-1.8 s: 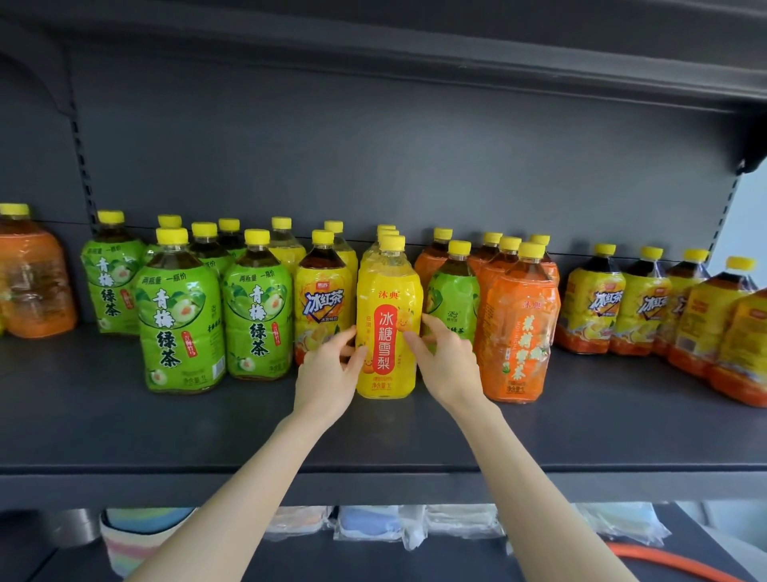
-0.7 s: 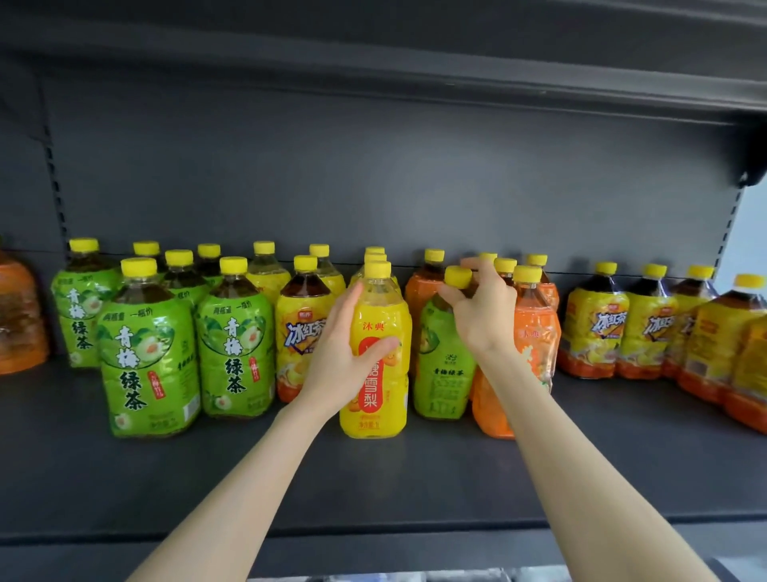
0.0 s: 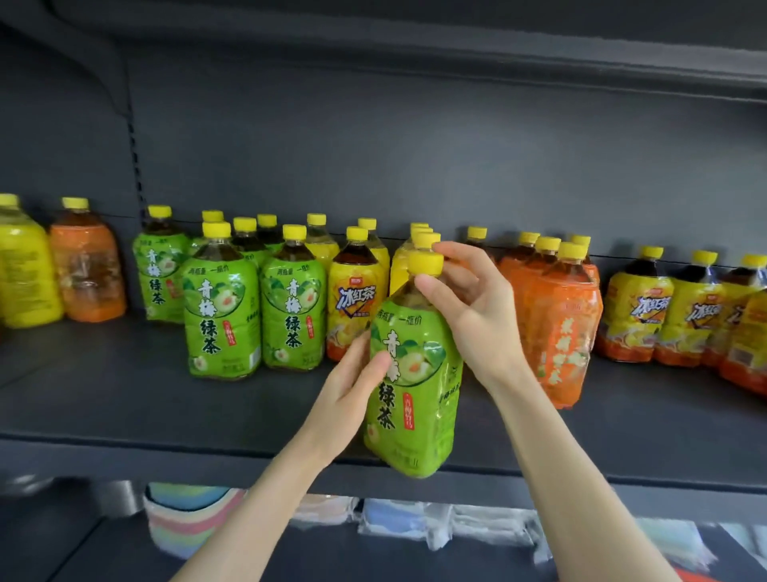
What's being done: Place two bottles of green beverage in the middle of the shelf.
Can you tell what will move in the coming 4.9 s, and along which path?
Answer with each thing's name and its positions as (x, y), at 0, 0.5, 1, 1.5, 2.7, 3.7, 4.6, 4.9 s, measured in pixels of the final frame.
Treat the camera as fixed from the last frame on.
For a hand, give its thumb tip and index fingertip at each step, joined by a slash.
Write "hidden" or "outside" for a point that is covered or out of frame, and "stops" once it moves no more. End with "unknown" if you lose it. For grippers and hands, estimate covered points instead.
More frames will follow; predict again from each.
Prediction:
green plum tea bottle: (413, 372) (253, 330) (234, 321) (285, 325) (64, 322) (87, 312) (99, 314) (102, 313)
green plum tea bottle: (292, 302) (292, 302) (292, 302) (305, 309) (55, 335) (187, 296) (203, 289) (206, 287)
left hand: (394, 350)/(401, 323) (271, 328)/(276, 312) (236, 306)/(184, 282) (310, 239)/(280, 208) (37, 232)/(11, 201) (128, 248)/(146, 254) (157, 249)/(168, 254) (163, 249)/(172, 253)
right hand: (421, 280)/(430, 250) (297, 316)/(337, 307) (285, 322)/(300, 314) (327, 324)/(338, 318) (130, 317)/(170, 311) (135, 309)/(176, 309) stops

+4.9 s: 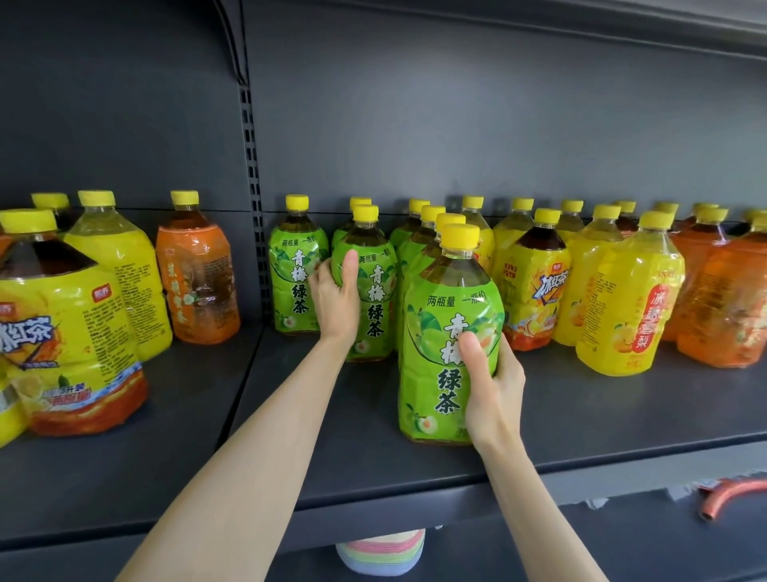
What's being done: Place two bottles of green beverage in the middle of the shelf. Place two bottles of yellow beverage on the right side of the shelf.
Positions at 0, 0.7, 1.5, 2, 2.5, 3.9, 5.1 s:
green plum tea bottle: (451, 340) (447, 343) (376, 327) (373, 310) stops
green plum tea bottle: (366, 288) (363, 287) hidden hidden hidden (213, 317) hidden
yellow-label iced tea bottle: (60, 330) (60, 330) (60, 330) (60, 330) (60, 330) (60, 330) (160, 407)
left hand: (348, 250)/(327, 253) (351, 260)/(322, 261) (366, 290)/(358, 288) (369, 282)/(338, 271) (378, 279)/(356, 276) outside outside/(80, 367)
right hand: (463, 335)/(453, 324) (458, 342)/(459, 322) (430, 304)/(484, 269) (437, 310)/(461, 286) (434, 308)/(463, 285) outside (61, 361)/(146, 337)

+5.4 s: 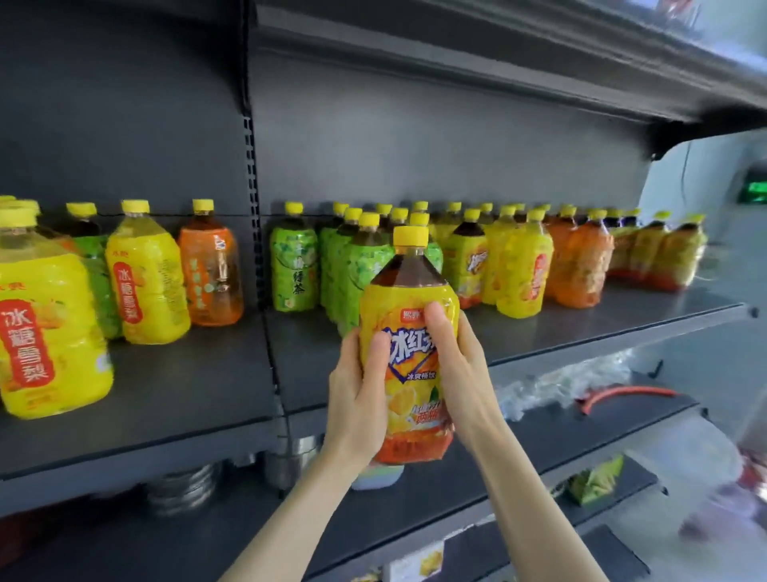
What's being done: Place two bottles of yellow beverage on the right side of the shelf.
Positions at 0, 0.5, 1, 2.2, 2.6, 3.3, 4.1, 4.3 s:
yellow-label iced tea bottle: (409, 348) (570, 315) (554, 285) (575, 289) (699, 274) (732, 269) (709, 265) (710, 265)
yellow-label iced tea bottle: (466, 260) (466, 260) (469, 260) (545, 288) (663, 275) (696, 265) (687, 259) (685, 259)
left hand: (383, 323)/(392, 321) (547, 283)/(552, 294) (490, 252)/(451, 236) (569, 278)/(538, 265) (688, 265)/(654, 252) (718, 249)/(682, 250) (706, 248)/(671, 245) (706, 254)/(660, 248)
right hand: (424, 308)/(411, 301) (606, 275)/(591, 273) (574, 253)/(563, 256) (614, 263)/(587, 262) (742, 249)/(717, 253) (766, 247)/(745, 255) (750, 245)/(718, 250) (750, 245)/(721, 249)

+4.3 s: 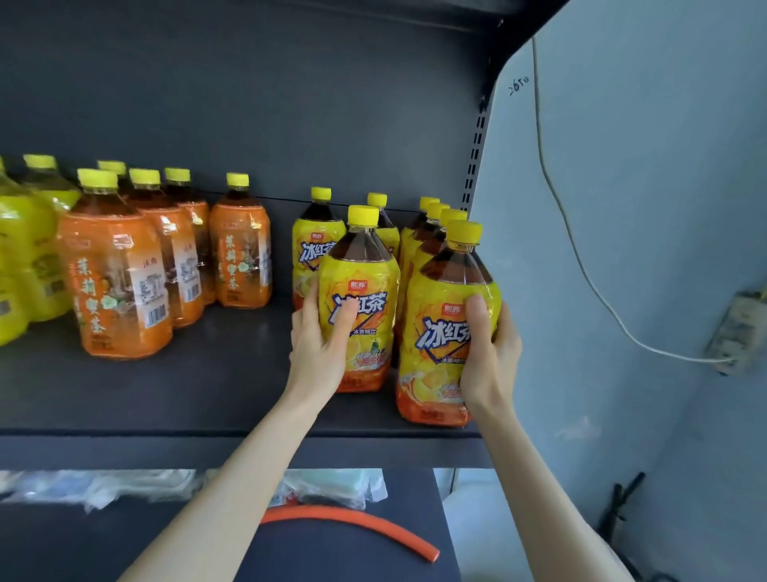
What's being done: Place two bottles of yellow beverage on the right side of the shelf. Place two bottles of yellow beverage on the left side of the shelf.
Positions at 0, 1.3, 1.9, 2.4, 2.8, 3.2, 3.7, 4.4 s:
yellow-label iced tea bottle: (446, 328) (447, 328) (421, 331) (361, 308) (370, 291) (373, 288) (373, 289) (344, 292)
yellow-label iced tea bottle: (357, 304) (370, 269) (369, 267) hidden hidden hidden hidden hidden
left hand: (353, 297)/(323, 272) (367, 267)/(345, 252) (354, 286)/(364, 275) (360, 286)/(357, 271) (373, 269)/(354, 252) (368, 267)/(361, 261) (371, 273)/(362, 261) (224, 259)/(234, 253)
right hand: (472, 295)/(460, 296) (471, 298)/(462, 297) (459, 301)/(454, 304) (418, 280)/(463, 261) (429, 279)/(454, 268) (433, 278)/(453, 271) (431, 279)/(455, 272) (337, 250)/(347, 248)

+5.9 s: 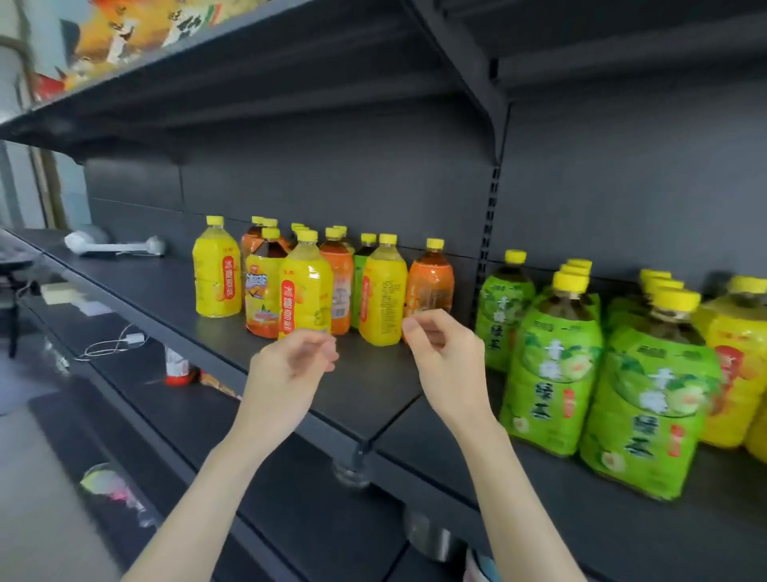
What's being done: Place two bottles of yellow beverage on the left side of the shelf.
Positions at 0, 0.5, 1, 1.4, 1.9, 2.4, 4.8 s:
yellow-label iced tea bottle: (266, 286) (266, 286) (273, 285) (264, 286) (263, 293) (289, 298) hidden
left hand: (330, 347)/(339, 345) (256, 299)/(254, 287) (270, 270)/(263, 258) (246, 274)/(263, 267) (238, 256)/(263, 262) (302, 246)/(295, 230) unknown
right hand: (406, 318)/(400, 320) (298, 284)/(314, 281) (279, 276)/(339, 261) (280, 282)/(319, 274) (230, 276)/(277, 283) (258, 281)/(302, 286) unknown

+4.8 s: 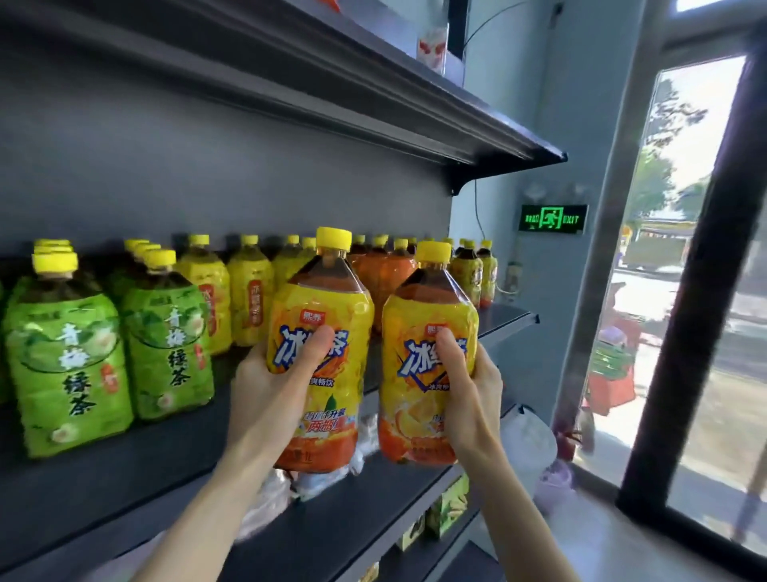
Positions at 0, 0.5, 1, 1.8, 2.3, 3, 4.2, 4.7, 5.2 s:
yellow-label iced tea bottle: (428, 358) (527, 303) (520, 287) (497, 281) (494, 281) (494, 281) (472, 281) (453, 280) (455, 280)
yellow-label iced tea bottle: hidden (444, 316) (484, 286) (469, 283) (444, 278) (428, 277) (461, 255) hidden hidden
right hand: (438, 330)/(427, 348) (541, 285)/(524, 299) (531, 273)/(511, 282) (508, 271)/(489, 273) (503, 271)/(489, 276) (503, 271)/(488, 275) (489, 269)/(483, 256) (474, 272)/(475, 255) (473, 272)/(476, 255)

